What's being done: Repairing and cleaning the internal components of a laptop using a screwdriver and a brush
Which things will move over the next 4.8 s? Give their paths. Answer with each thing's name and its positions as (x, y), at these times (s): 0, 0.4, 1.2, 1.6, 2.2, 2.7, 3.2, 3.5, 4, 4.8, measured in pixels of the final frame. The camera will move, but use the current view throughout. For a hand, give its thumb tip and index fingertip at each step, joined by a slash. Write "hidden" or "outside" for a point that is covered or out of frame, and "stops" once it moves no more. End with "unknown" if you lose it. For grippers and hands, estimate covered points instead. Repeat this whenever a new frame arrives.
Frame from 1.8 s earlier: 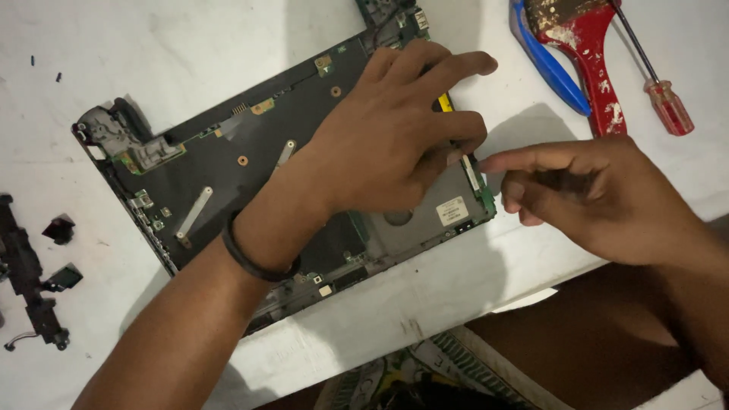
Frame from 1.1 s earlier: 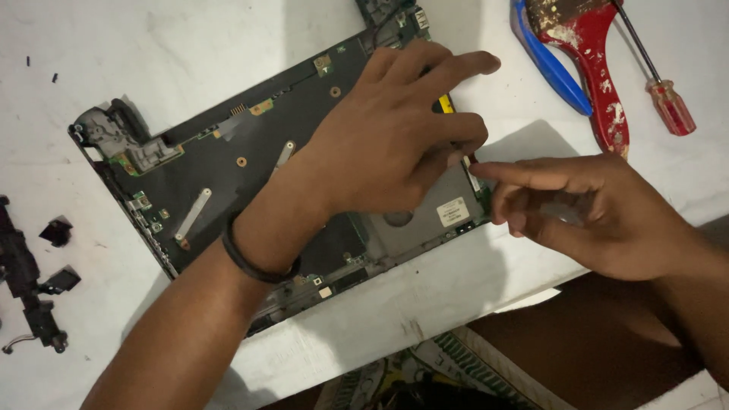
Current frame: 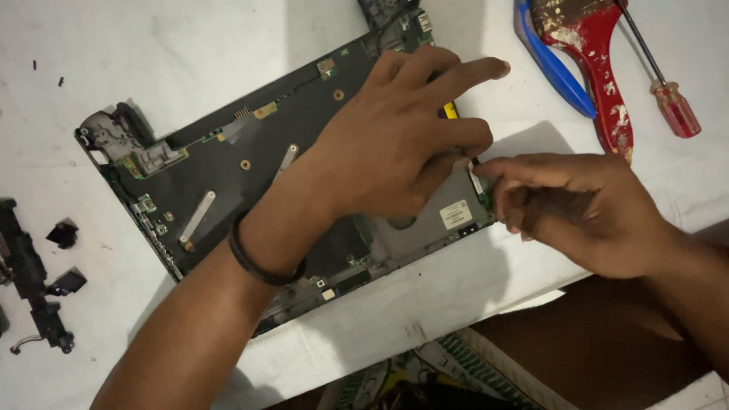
left hand: (454, 146)/(468, 152) (461, 145)/(469, 151) (466, 143)/(467, 154) (459, 142)/(468, 152) (446, 146)/(464, 150) (450, 149)/(467, 146) (465, 145)/(474, 149) (463, 148)/(474, 145) (456, 58)/outside (176, 256)/(82, 230)
right hand: (511, 213)/(480, 173) (512, 212)/(491, 163) (519, 206)/(499, 164) (509, 201)/(483, 170) (478, 178)/(479, 176) (480, 174)/(481, 179) (481, 177)/(484, 173) (481, 179)/(485, 173) (539, 115)/(541, 110) (450, 32)/outside

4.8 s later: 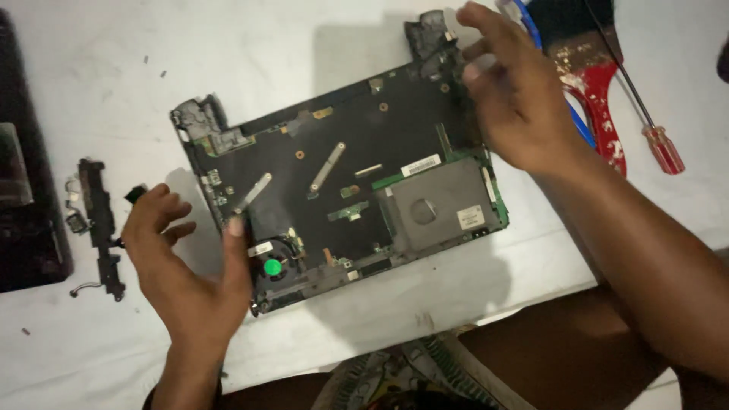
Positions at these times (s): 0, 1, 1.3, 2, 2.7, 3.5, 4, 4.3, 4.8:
left hand: (231, 223)/(165, 189) (198, 199)/(176, 188) (204, 204)/(181, 190) (208, 206)/(185, 191) (212, 206)/(184, 190) stops
right hand: (475, 69)/(466, 17) (470, 33)/(458, 29) (463, 42)/(451, 37) (449, 53)/(472, 29) (448, 47)/(461, 60) (450, 43)/(460, 63) (487, 36)/(467, 43) (507, 40)/(464, 26) (501, 41)/(464, 36)

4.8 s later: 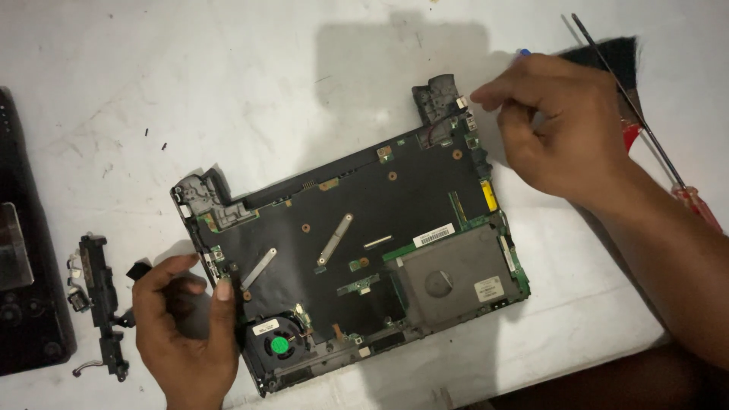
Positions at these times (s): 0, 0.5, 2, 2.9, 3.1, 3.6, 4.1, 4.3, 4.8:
right hand: (517, 105)/(477, 98) (512, 114)/(475, 116) (514, 130)/(481, 128) (482, 107)/(461, 94) (495, 124)/(460, 99) (509, 100)/(470, 97) (496, 111)/(469, 108) (491, 106)/(463, 108) (502, 113)/(464, 104)

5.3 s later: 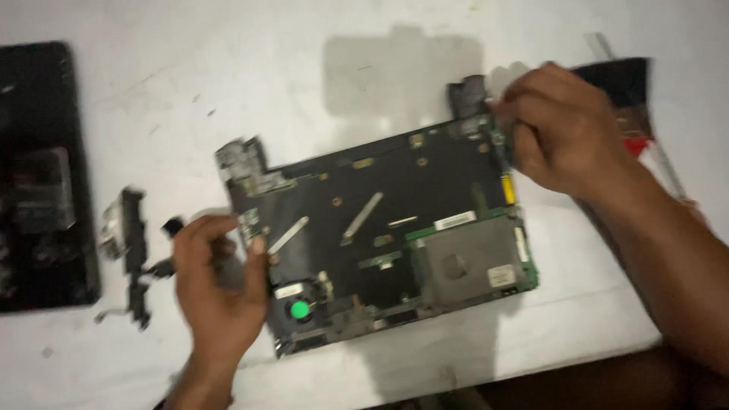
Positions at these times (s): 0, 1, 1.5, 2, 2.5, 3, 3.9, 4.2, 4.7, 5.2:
left hand: (253, 241)/(236, 223) (253, 241)/(236, 224) (257, 240)/(236, 224) (258, 241)/(237, 223) (257, 241)/(237, 225) (257, 240)/(235, 224) (258, 240)/(238, 227) (258, 240)/(237, 227) (256, 243)/(236, 230) outside
right hand: (523, 110)/(499, 117) (521, 95)/(508, 86) (496, 104)/(501, 96) (496, 98)/(502, 105) (493, 100)/(505, 116) (492, 99)/(511, 116) (493, 100)/(503, 113) (490, 98)/(507, 126) (496, 99)/(513, 109) (585, 198)/(564, 205)

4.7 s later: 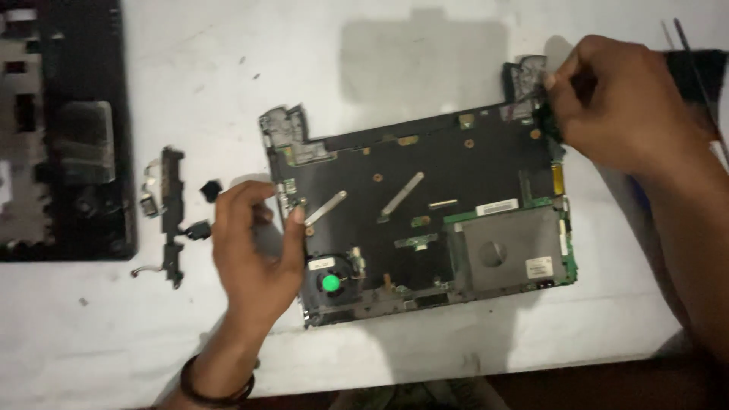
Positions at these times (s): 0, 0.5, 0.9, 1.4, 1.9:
black laptop palm rest cover with touchpad: (51, 128) (51, 128) (33, 131) (40, 121) outside
left hand: (294, 209)/(275, 194) (53, 202)/(2, 194) (146, 209)/(42, 182) (146, 218)/(75, 191) (25, 238)/(15, 214)
right hand: (551, 81)/(568, 92) (633, 193)/(606, 199) (579, 210)/(617, 166) (576, 206)/(602, 170) (611, 193)/(633, 165)

